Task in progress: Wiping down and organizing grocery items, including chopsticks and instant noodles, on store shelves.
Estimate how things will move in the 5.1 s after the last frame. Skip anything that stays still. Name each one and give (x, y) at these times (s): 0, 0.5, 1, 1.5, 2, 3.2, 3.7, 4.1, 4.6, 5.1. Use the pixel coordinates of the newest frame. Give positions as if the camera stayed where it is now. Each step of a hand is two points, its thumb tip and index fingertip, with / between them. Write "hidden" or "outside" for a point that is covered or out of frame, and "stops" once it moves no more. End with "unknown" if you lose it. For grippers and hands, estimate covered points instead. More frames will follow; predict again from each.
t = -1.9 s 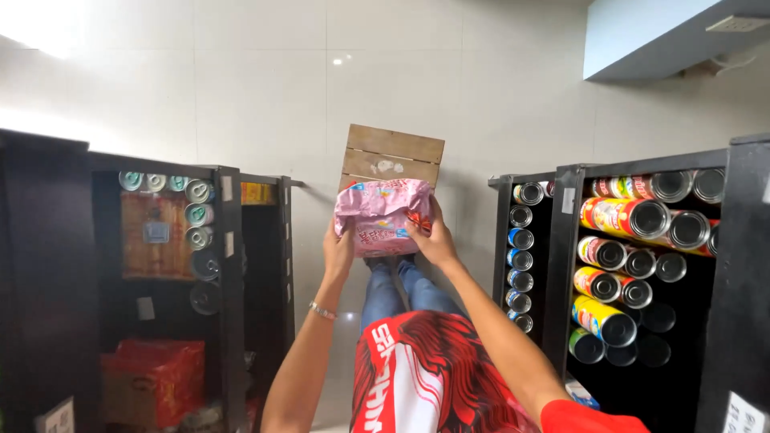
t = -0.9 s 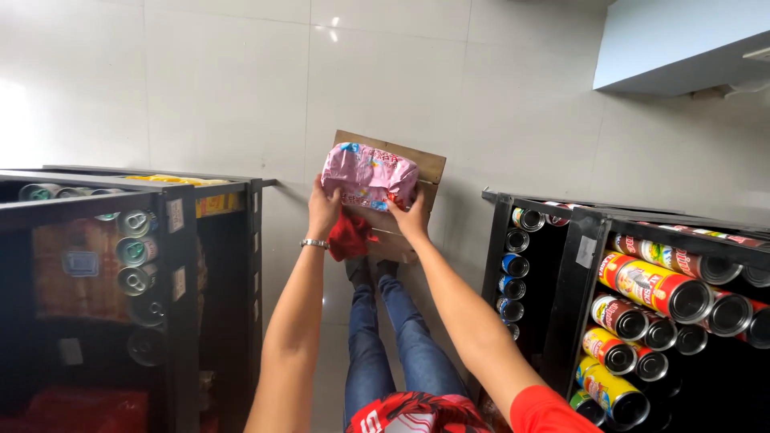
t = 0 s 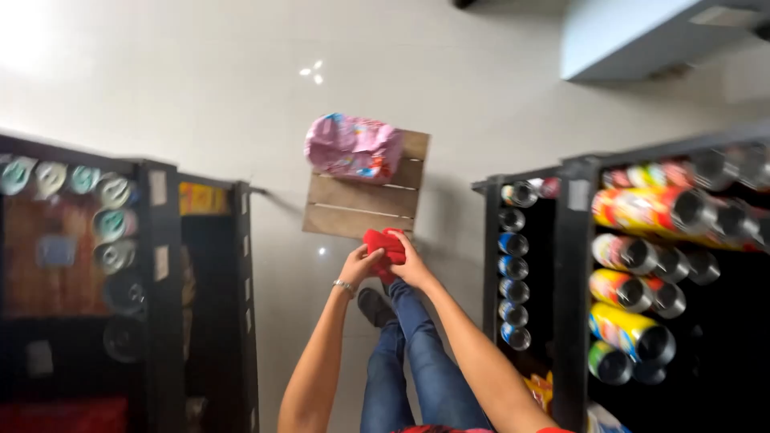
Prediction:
red cloth: (384, 249) (501, 314) outside outside outside hidden hidden hidden hidden hidden
left hand: (381, 250)/(383, 247) (471, 280)/(469, 260) outside outside outside outside unknown
right hand: (388, 266)/(389, 231) (486, 329)/(541, 295) outside outside outside outside unknown

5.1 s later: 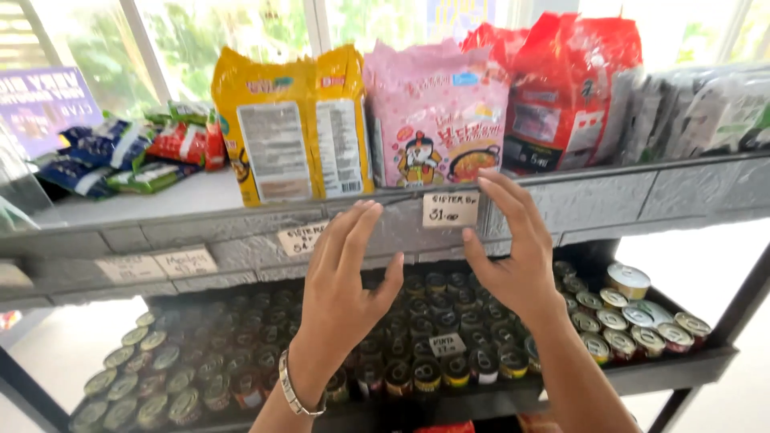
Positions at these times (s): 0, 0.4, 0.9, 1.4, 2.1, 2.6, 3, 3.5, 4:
pink instant noodle multipack: (437, 117) (437, 117) (449, 110) (433, 110) (434, 112) (449, 122) (475, 93) (616, 55) outside
left hand: (396, 257)/(374, 206) (428, 200)/(400, 147) (436, 139)/(387, 75) (420, 120)/(373, 60) (418, 111)/(400, 84) (422, 108)/(406, 85) (458, 97)/(443, 41) (582, 88)/outside outside
right hand: (470, 227)/(486, 179) (504, 191)/(518, 134) (514, 137)/(530, 77) (471, 111)/(491, 52) (464, 111)/(464, 52) (477, 116)/(476, 56) (528, 107)/(548, 15) (682, 101)/outside outside

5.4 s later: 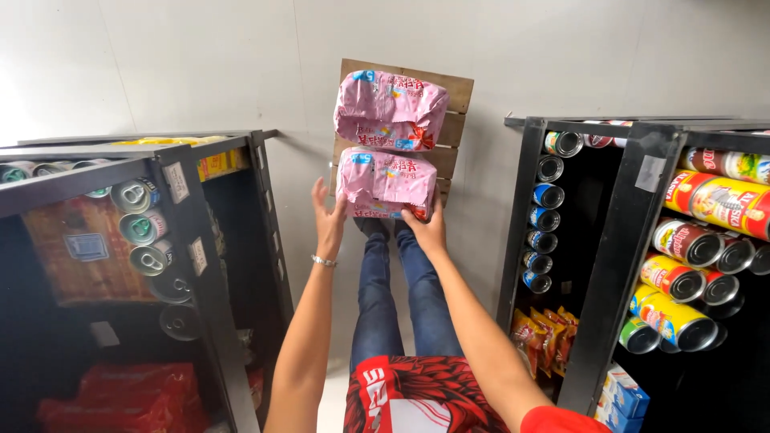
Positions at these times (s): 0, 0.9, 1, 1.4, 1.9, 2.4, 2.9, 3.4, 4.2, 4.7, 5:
pink instant noodle multipack: (386, 184) (364, 174) stops
left hand: (341, 192)/(327, 183) (312, 273)/(298, 259) (287, 329)/(273, 307) outside outside outside outside outside unknown
right hand: (407, 209)/(435, 182) (390, 266)/(388, 245) (369, 290)/(360, 267) outside outside unknown

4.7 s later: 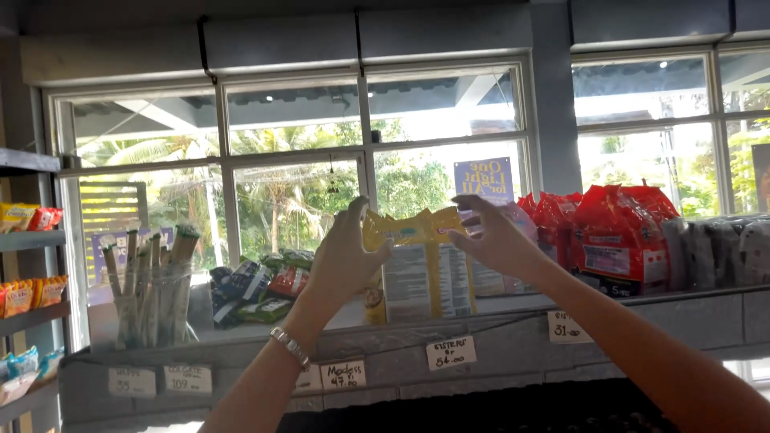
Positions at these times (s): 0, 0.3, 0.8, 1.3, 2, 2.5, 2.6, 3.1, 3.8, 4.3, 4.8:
yellow instant noodle multipack: (417, 265) (419, 264) (420, 265) (417, 235) outside outside outside outside hidden hidden hidden
left hand: (391, 242)/(362, 195) (391, 261)/(360, 215) (405, 279)/(381, 234) (392, 236)/(364, 188) outside/(608, 392) outside outside outside unknown
right hand: (450, 234)/(458, 200) (432, 251)/(442, 214) (437, 272)/(442, 229) (442, 233)/(459, 189) outside outside unknown

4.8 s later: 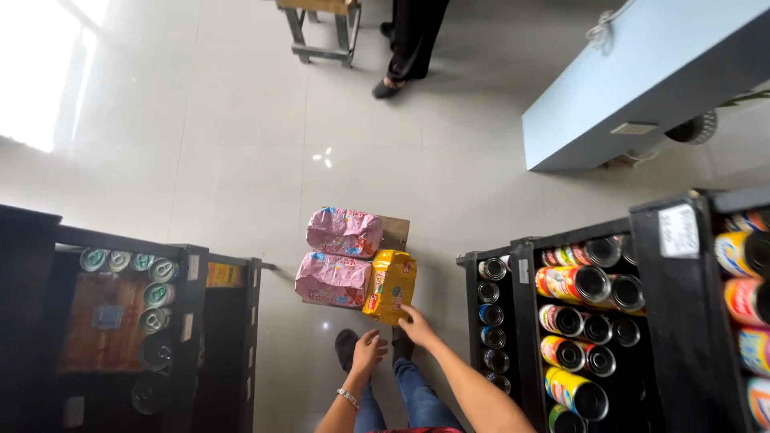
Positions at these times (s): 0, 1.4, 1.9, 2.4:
red cloth: hidden outside outside (429, 349)
left hand: (378, 335)/(380, 328) outside outside (384, 309)/(377, 304)
right hand: (400, 316)/(403, 299) outside outside (441, 352)/(448, 340)

